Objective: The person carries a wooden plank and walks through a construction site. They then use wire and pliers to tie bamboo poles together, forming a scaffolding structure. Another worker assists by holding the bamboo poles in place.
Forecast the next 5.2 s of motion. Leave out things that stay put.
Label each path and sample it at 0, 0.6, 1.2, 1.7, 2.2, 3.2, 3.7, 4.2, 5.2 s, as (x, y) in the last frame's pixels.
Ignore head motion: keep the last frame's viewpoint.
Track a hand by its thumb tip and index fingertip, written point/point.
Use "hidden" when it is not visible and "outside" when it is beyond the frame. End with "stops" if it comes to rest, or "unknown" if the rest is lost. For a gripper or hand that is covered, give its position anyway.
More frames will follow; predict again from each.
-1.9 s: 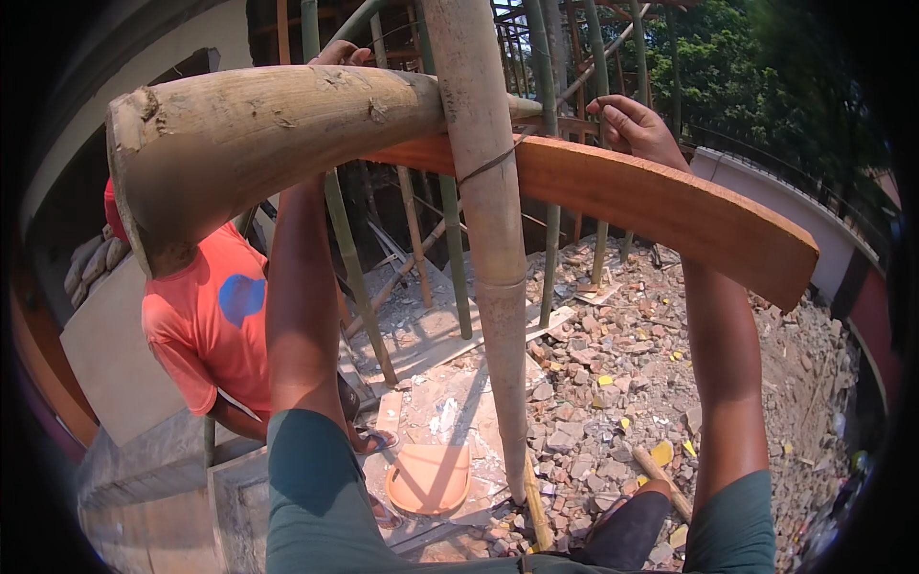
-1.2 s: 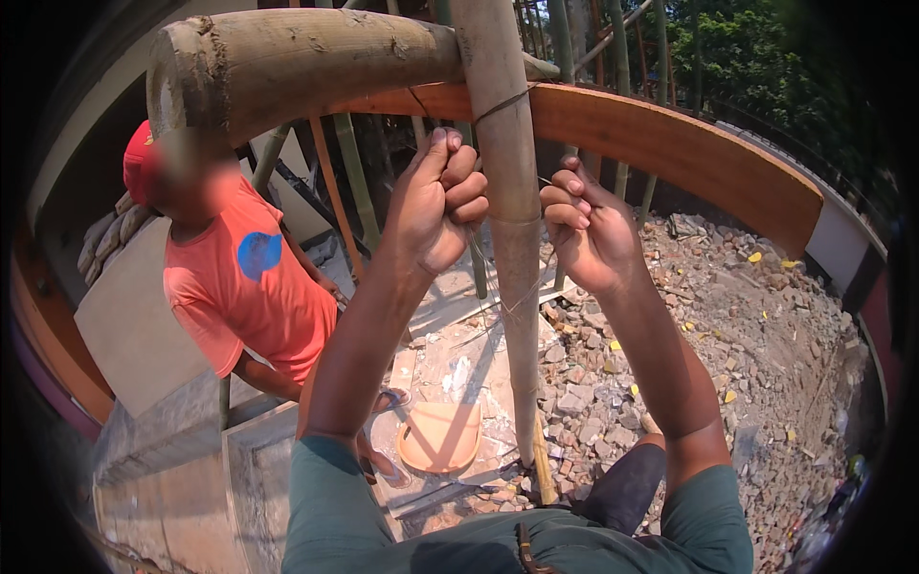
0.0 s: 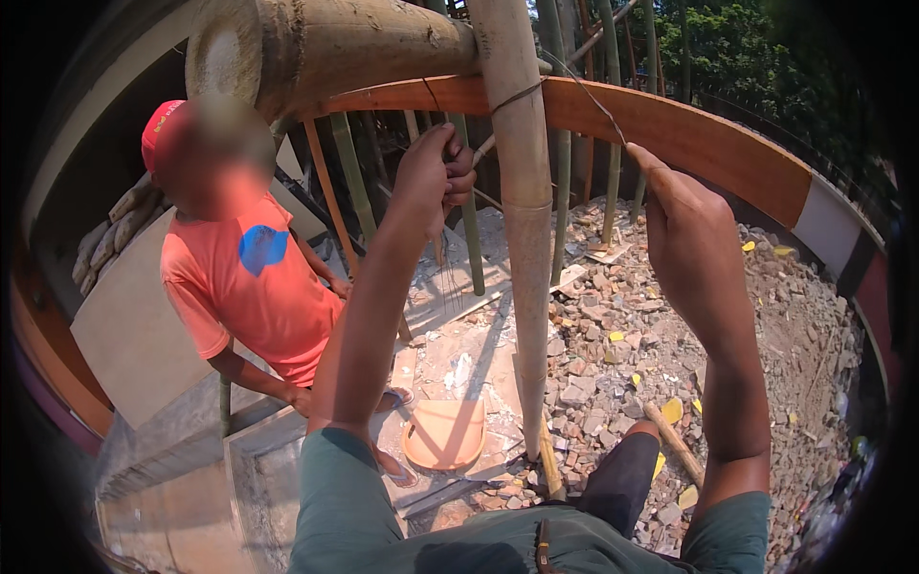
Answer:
thin metal tie wire: (514, 99) (538, 95) (533, 140) (549, 147) (531, 100) (544, 93) (532, 94) (550, 95) (539, 98)
left hand: (458, 128)/(457, 149) (479, 160)/(487, 195) (528, 142)/(557, 177) (544, 140)/(555, 165) (494, 94)/(485, 124) (594, 97)/(618, 106) (608, 165)/(619, 164) (526, 154)/(546, 153) (508, 142)/(498, 176)
right hand: (663, 193)/(643, 150) (580, 196)/(576, 212) (540, 203)/(535, 216) (581, 189)/(586, 199) (611, 158)/(618, 158) (485, 189)/(496, 193) (465, 151)/(464, 160) (504, 175)/(483, 191) (638, 167)/(624, 176)

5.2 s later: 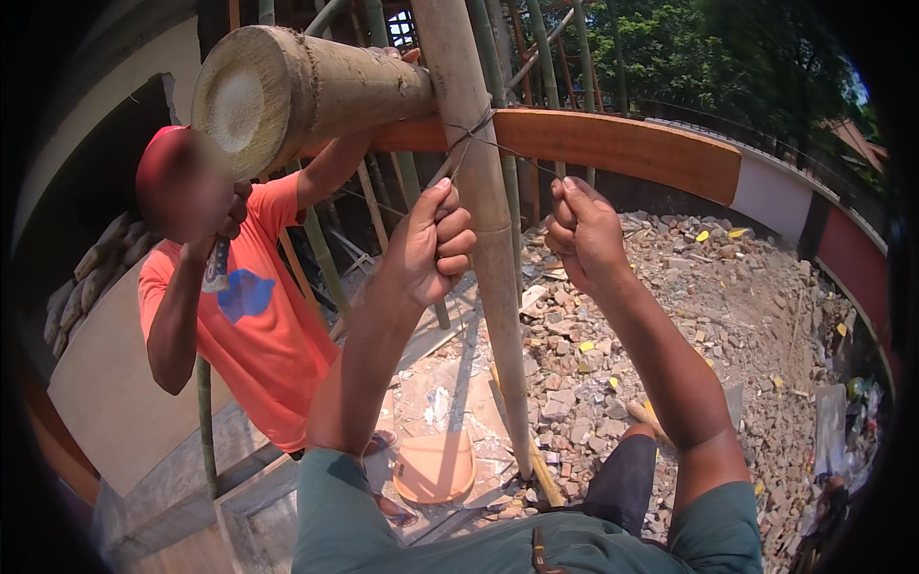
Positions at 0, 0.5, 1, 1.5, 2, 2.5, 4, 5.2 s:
thin metal tie wire: (471, 135) (473, 138) (473, 135) (438, 141) (423, 159) (429, 157) (475, 141) (473, 150)
black pliers with yellow bands: (538, 550) (538, 550) (538, 550) (538, 550) (538, 550) hidden (680, 518) (539, 208)
left hand: (446, 180)/(441, 213) (495, 213)/(530, 223) (387, 175)/(407, 194) (451, 162)/(431, 171) (430, 174)/(424, 199) (435, 176)/(431, 202) (487, 159)/(487, 177) (486, 188)/(495, 217)
right hand: (567, 184)/(555, 195) (503, 297)/(498, 281) (783, 133)/(726, 90) (728, 125)/(719, 167) (704, 143)/(681, 177) unknown

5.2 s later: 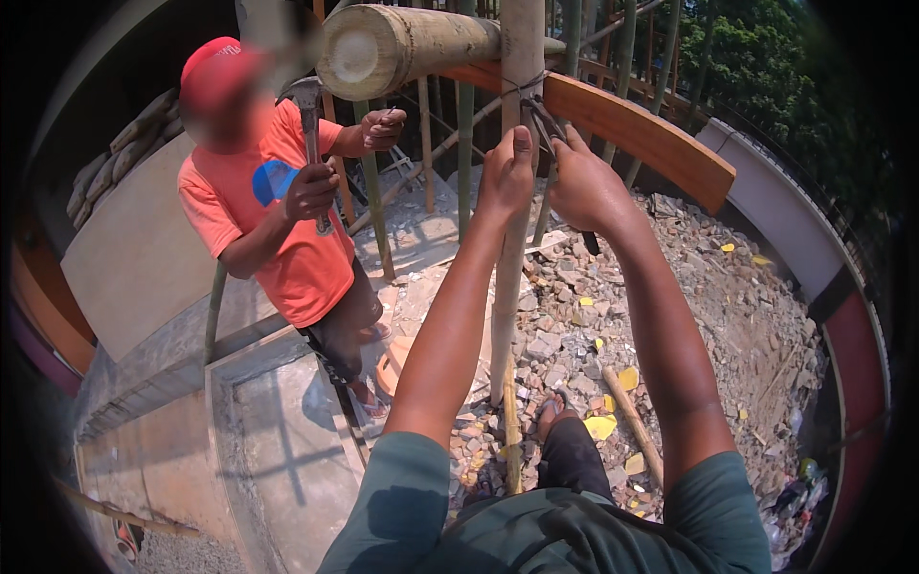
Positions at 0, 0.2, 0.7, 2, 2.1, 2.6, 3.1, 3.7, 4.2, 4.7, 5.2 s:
thin metal tie wire: (520, 93) (521, 91) (516, 85) (509, 80) (506, 77) (521, 75) (518, 78) (521, 82) (521, 80) (518, 78) (514, 79)
black pliers with yellow bands: (560, 155) (550, 153) (533, 156) (529, 143) (528, 137) (539, 141) (540, 149) (554, 158) (562, 153) stops
left hand: (520, 127)/(526, 152) (525, 127)/(526, 154) (531, 126)/(528, 145) (525, 114)/(517, 133) (523, 110)/(520, 130) (525, 77)/(542, 110) (539, 89)/(532, 102) (535, 81)/(535, 98) (541, 83)/(547, 99) (536, 81)/(545, 99) (548, 78)/(552, 101)
right hand: (558, 181)/(559, 144) (555, 176)/(555, 149) (532, 188)/(564, 139) (526, 168)/(533, 180) (525, 166)/(529, 180) (529, 166)/(535, 178) (530, 175)/(540, 179) (551, 175)/(542, 181) (571, 207)/(600, 196) (573, 192)/(592, 184) (582, 193)/(594, 186)

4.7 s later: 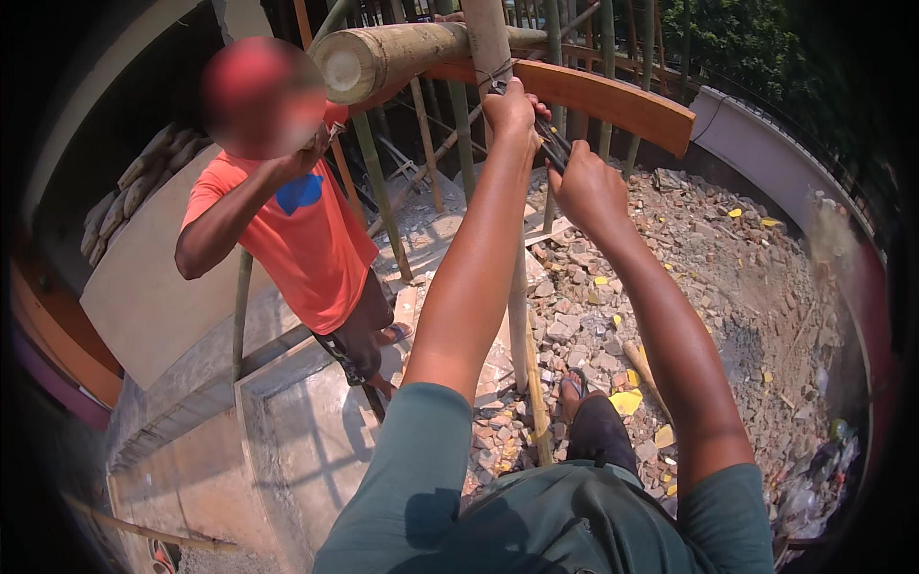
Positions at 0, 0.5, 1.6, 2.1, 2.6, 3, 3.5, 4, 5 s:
black pliers with yellow bands: (547, 138) (544, 133) (504, 139) (501, 157) (500, 147) (517, 138) (549, 113) (546, 112) (529, 133)
left hand: (513, 75)/(523, 90) (522, 70)/(528, 90) (510, 88)/(510, 103) (510, 85)/(506, 102) (502, 76)/(506, 98) (515, 76)/(513, 96) (508, 46)/(521, 68) (521, 59)/(535, 77) (523, 78)/(519, 83)
right hand: (559, 169)/(577, 161) (562, 166)/(574, 160) (480, 189)/(482, 180) (486, 206)/(502, 186) (508, 181)/(491, 180) (509, 170)/(519, 174) (554, 130)/(553, 147) (553, 149)/(562, 153) (514, 158)/(536, 187)

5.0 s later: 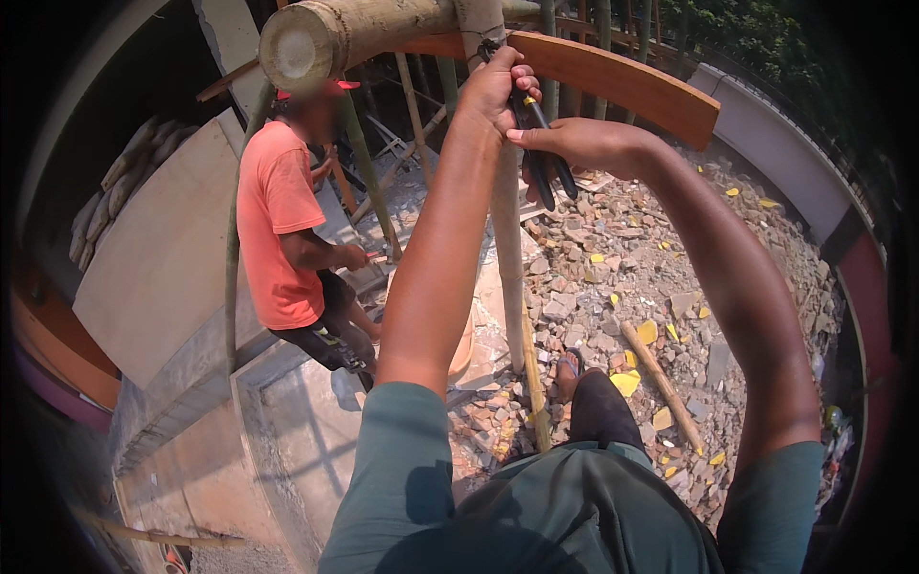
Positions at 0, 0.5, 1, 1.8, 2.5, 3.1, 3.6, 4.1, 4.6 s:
black pliers with yellow bands: (528, 113) (522, 113) (518, 108) (534, 106) (508, 107) (531, 111) (514, 124) (521, 111) (531, 110)
left hand: (520, 52)/(516, 57) (517, 54)/(512, 63) (499, 31)/(496, 46) (521, 49)/(524, 61) (506, 43)/(501, 63) (528, 51)/(525, 69) (513, 53)/(509, 69) (515, 40)/(529, 62) (520, 47)/(522, 68)
right hand: (512, 143)/(536, 174) (509, 144)/(517, 171) (511, 104)/(521, 127) (529, 141)/(550, 166) (520, 109)/(519, 137) (530, 143)/(540, 160) (523, 148)/(508, 167) (534, 131)/(527, 155) (524, 145)/(541, 143)

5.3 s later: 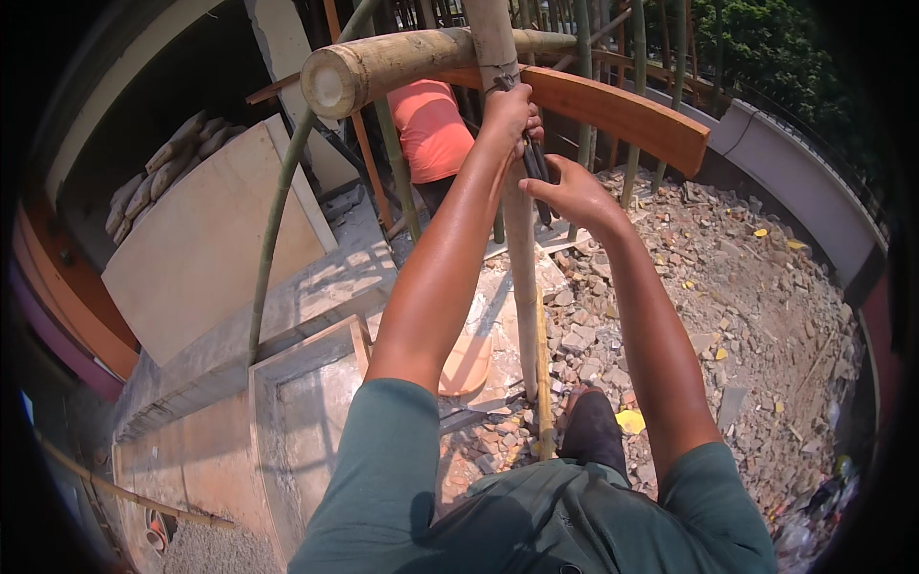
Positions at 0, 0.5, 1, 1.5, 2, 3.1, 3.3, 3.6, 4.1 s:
thin metal tie wire: (500, 75) (500, 77) (511, 81) (516, 85) (534, 84) (523, 87) (515, 86) (518, 83) (514, 79)
black pliers with yellow bands: (530, 152) (531, 163) (543, 185) (596, 319) (584, 362) (565, 145) (555, 145) stops
left hand: (530, 84)/(525, 94) (546, 86)/(545, 106) (504, 98)/(546, 113) (512, 104)/(524, 127) (529, 98)/(536, 115) (525, 104)/(528, 133) (522, 106)/(524, 132) (522, 107)/(526, 135) (508, 91)/(501, 111)
right hand: (522, 173)/(533, 179) (548, 176)/(531, 198) (562, 205)/(545, 212) (599, 342)/(588, 310) (593, 383)/(589, 350) (574, 180)/(565, 147) (568, 179)/(556, 142) (546, 152)/(544, 158) (538, 132)/(547, 168)

